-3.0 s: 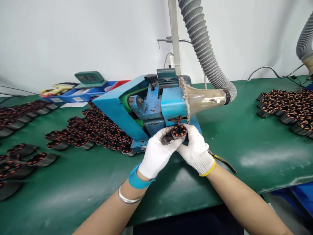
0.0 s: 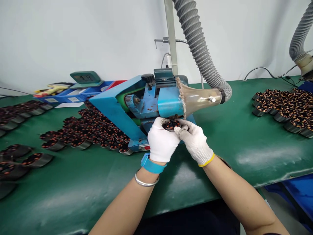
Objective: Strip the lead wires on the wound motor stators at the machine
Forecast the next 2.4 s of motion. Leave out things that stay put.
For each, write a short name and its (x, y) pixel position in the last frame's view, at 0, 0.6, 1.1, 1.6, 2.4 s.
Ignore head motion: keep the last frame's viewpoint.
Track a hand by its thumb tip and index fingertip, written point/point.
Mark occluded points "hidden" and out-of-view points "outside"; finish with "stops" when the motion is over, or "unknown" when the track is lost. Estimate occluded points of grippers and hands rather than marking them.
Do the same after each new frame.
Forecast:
copper-wound motor stator: (172, 125) (169, 140) (169, 136) (170, 130) (172, 134)
left hand: (180, 130)/(172, 127) (182, 139)/(169, 134) (182, 139)/(169, 131) (180, 134)/(171, 125) (184, 138)/(173, 127)
right hand: (174, 130)/(173, 123) (189, 127)/(186, 129) (171, 145)/(175, 131) (173, 132)/(172, 124) (176, 137)/(176, 126)

